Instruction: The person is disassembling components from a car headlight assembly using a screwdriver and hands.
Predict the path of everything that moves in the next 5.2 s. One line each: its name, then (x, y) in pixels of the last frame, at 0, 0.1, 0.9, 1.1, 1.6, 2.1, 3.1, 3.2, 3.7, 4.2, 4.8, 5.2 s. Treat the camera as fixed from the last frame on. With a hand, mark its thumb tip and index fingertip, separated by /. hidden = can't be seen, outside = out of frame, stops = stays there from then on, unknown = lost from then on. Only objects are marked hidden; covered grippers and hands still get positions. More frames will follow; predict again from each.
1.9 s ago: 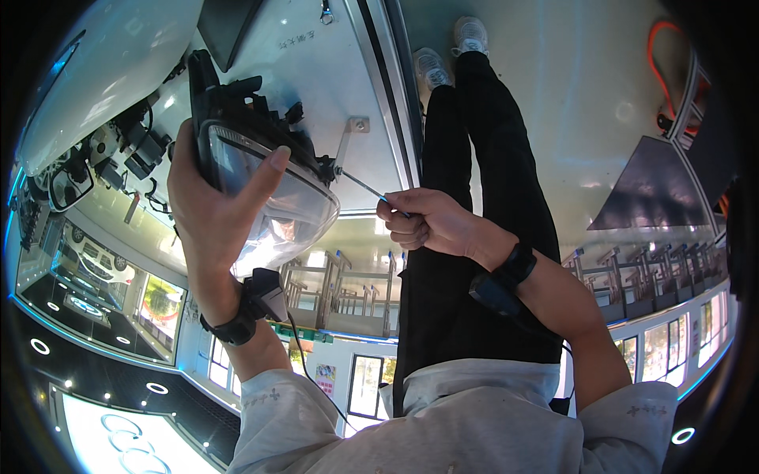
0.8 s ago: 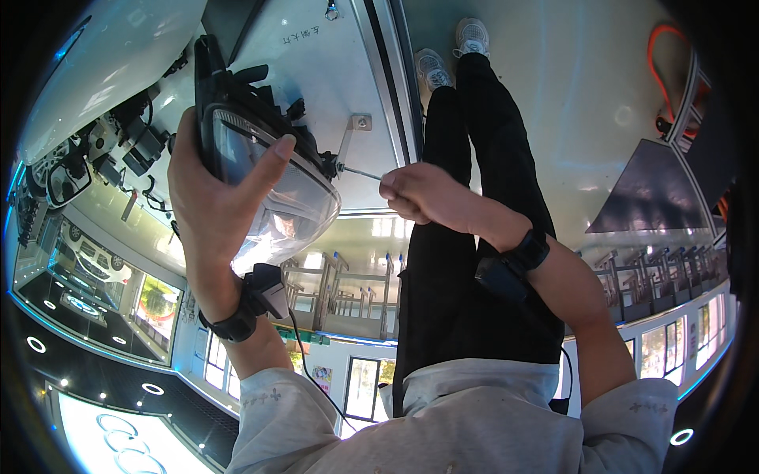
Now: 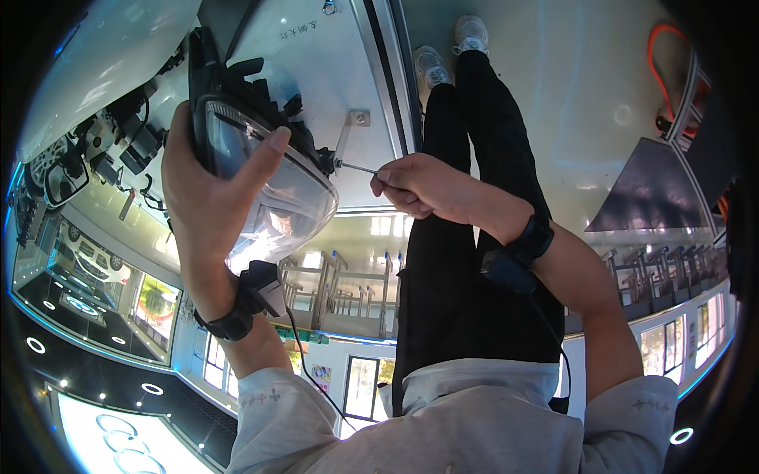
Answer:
car headlight assembly: (260, 152) (260, 151) (258, 152) (261, 148) (259, 150) (259, 147) (255, 147) (255, 146) (257, 146) (256, 144) (249, 143) (242, 146)
metal hex key: (372, 172) (373, 169) (373, 174) (373, 179) (374, 177) (375, 177) (379, 172) (388, 176) (362, 169) (365, 167) (391, 177) (374, 175)
left hand: (282, 128)/(232, 109) (283, 127)/(233, 110) (284, 128)/(233, 110) (286, 126)/(232, 109) (285, 129)/(234, 111) (285, 129)/(235, 109) (287, 130)/(236, 111) (288, 130)/(234, 111) (285, 133)/(237, 101) (290, 132)/(233, 111) (291, 137)/(233, 112) (296, 139)/(239, 111)
right hand: (383, 176)/(383, 189) (389, 177)/(391, 176) (379, 172)/(372, 182) (378, 176)/(367, 198) (370, 170)/(359, 183) (379, 176)/(356, 175) (369, 170)/(364, 178) (376, 161)/(359, 178) (373, 181)/(362, 181) (384, 177)/(370, 162) (371, 160)/(355, 182) (367, 167)/(376, 186)

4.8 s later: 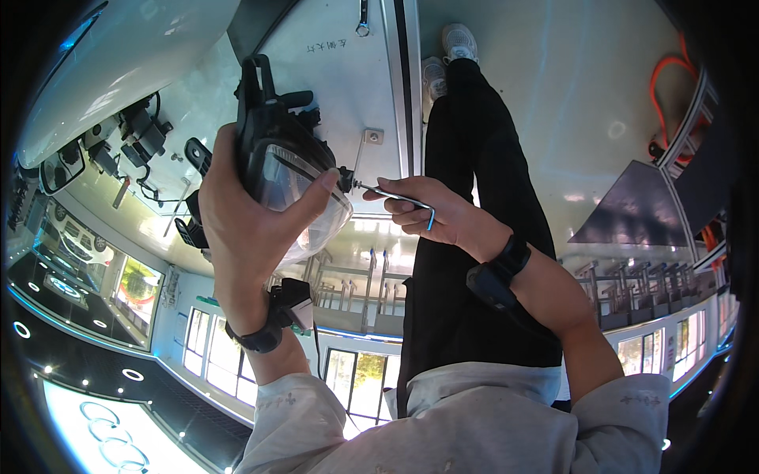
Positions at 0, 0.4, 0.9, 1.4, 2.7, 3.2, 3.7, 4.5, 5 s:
metal hex key: (401, 198) (385, 194) (394, 189) (374, 195) (394, 196) (381, 185) (379, 185) (383, 186) (388, 193)
left hand: (328, 169)/(267, 133) (332, 172)/(273, 132) (320, 169)/(273, 126) (336, 168)/(268, 127) (332, 187)/(274, 145) stops
right hand: (384, 181)/(366, 199) (379, 186)/(386, 205) (398, 178)/(380, 195) (380, 190)/(369, 203) (402, 188)/(378, 187) (395, 179)/(390, 181) (386, 188)/(391, 202) (386, 192)/(386, 198) (394, 203)/(376, 197)

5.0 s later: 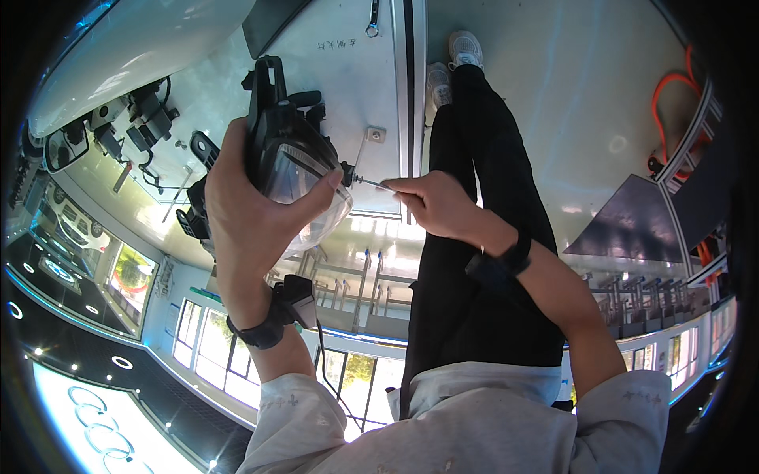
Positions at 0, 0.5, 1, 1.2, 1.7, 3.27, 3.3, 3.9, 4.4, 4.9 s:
metal hex key: (387, 188) (383, 183) (383, 183) (376, 187) (381, 181) (366, 172) (367, 170) (363, 163) (360, 164) (368, 168)
left hand: (331, 170)/(280, 132) (334, 167)/(283, 130) (325, 165)/(281, 112) (329, 164)/(285, 120) (324, 160)/(274, 118) (330, 154)/(279, 112) (330, 155)/(279, 112) (328, 157)/(277, 102) (325, 155)/(280, 106) (325, 162)/(280, 114)
right hand: (391, 198)/(375, 191) (391, 187)/(384, 181) (391, 186)/(391, 202) (384, 193)/(382, 193) (390, 182)/(388, 180) (359, 178)/(361, 174) (359, 177)/(360, 175) (355, 171)/(355, 186) (353, 172)/(352, 187) (361, 176)/(362, 171)

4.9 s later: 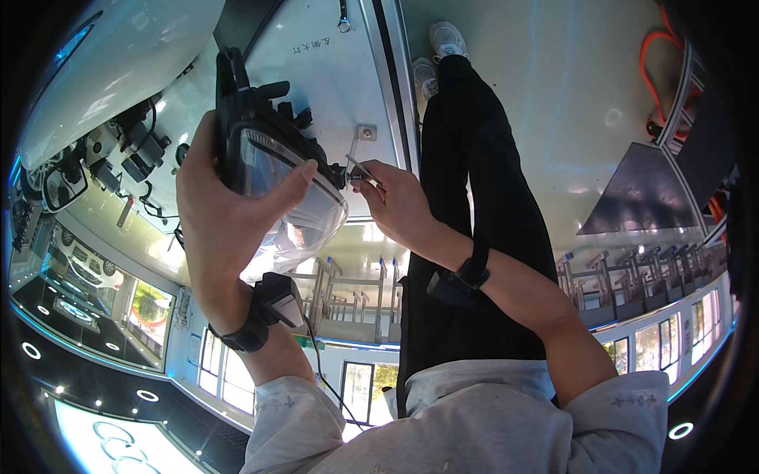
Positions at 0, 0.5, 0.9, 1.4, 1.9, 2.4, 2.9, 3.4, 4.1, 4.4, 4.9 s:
car headlight assembly: (273, 166) (271, 168) (263, 160) (259, 161) (216, 226) (195, 245) (195, 267) (222, 272) (226, 273) (230, 270) (233, 273)
metal hex key: (363, 169) (379, 157) (366, 123) (374, 113) (323, 161) (289, 259) (318, 217) hidden hidden hidden (275, 177)
small screw with washer: (355, 179) (358, 173) (358, 122) (364, 114) stops
blue wire connector: hidden hidden hidden hidden hidden (309, 150) (309, 150) (306, 150) (299, 162) (268, 178) (250, 187)
left hand: (308, 161)/(258, 121) (303, 161)/(254, 121) (288, 151)/(247, 110) (299, 180)/(249, 134) (326, 249)/(262, 197) (268, 321)/(206, 279) (181, 328)/(139, 284) (197, 366)/(144, 332) (203, 371)/(152, 346) (224, 377)/(167, 348) (252, 398)/(200, 352)
right hand: (357, 178)/(357, 174) (366, 166)/(357, 165) (368, 125)/(363, 108) (374, 118)/(372, 96) (326, 175)/(306, 178) (277, 254)/(279, 262) (320, 223)/(322, 230) (301, 171)/(308, 145) (286, 169)/(294, 159) (268, 191)/(268, 179) (258, 200)/(247, 193)

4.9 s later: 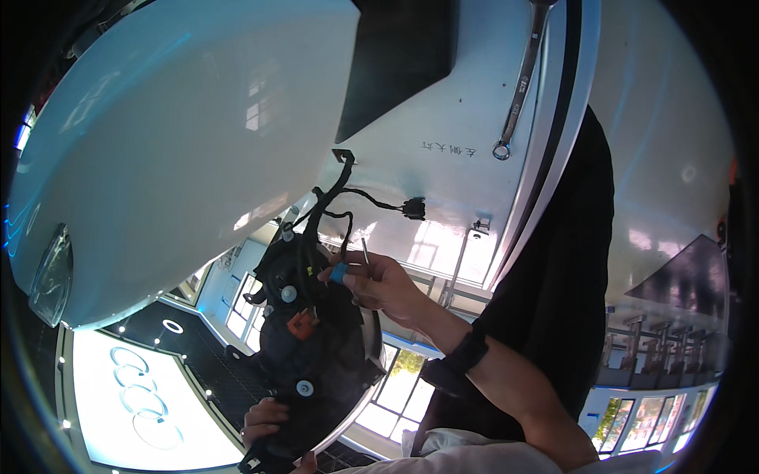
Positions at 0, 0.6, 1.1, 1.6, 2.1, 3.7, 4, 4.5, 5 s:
car headlight assembly: (311, 344) (321, 355) (311, 347) (305, 342) (320, 337) (386, 310) (406, 292) (442, 295) (431, 294)
metal hex key: (365, 251) (374, 258) (393, 254) (375, 240) (382, 249) hidden hidden hidden (366, 199)
blue wire connector: (339, 273) (344, 285) (357, 273) (349, 258) (364, 263) (391, 239) (382, 229) (395, 231) (377, 226)
left hand: (317, 452)/(278, 417) (343, 448)/(303, 437) (319, 448)/(283, 429) (280, 431)/(237, 412) (318, 428)/(282, 409) (445, 417)/(435, 412) (433, 442)/(419, 434) (442, 462)/(433, 438) (419, 447)/(417, 424)
right hand: (345, 278)/(332, 260) (356, 282)/(338, 268) (366, 272)/(356, 263) (349, 260)/(350, 245) (366, 260)/(363, 249) (388, 224)/(399, 223) (375, 213)/(387, 215) (387, 218)/(395, 217) (368, 212)/(380, 211)

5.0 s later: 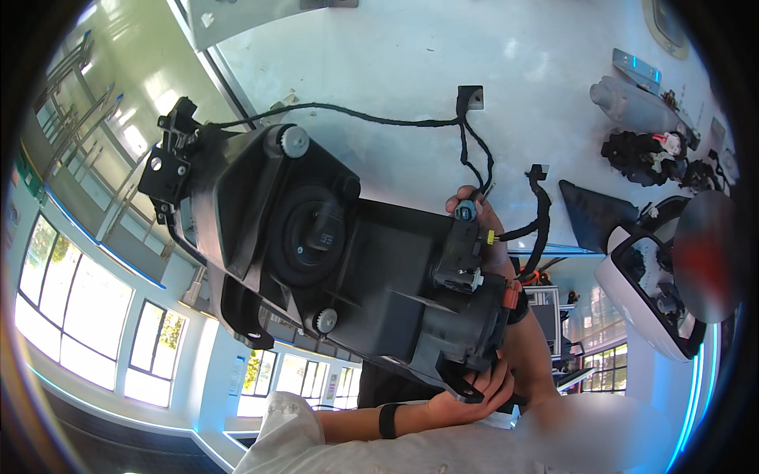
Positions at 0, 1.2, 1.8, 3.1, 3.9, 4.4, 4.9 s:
car headlight assembly: (344, 255) (338, 255) (355, 257) (368, 280) (378, 283) stops
blue wire connector: (465, 211) (457, 203) (446, 197) (350, 249) (385, 228) (427, 201) (394, 209)
left hand: (494, 385)/(505, 369) (250, 332)/(205, 320) (394, 334)/(390, 313) (350, 245)/(334, 236) (390, 209)/(379, 200) (439, 200)/(427, 181) (389, 205)/(386, 182)
right hand: (478, 200)/(458, 190) (469, 197)/(455, 184) (459, 195)/(445, 178) (465, 180)/(431, 180) stops

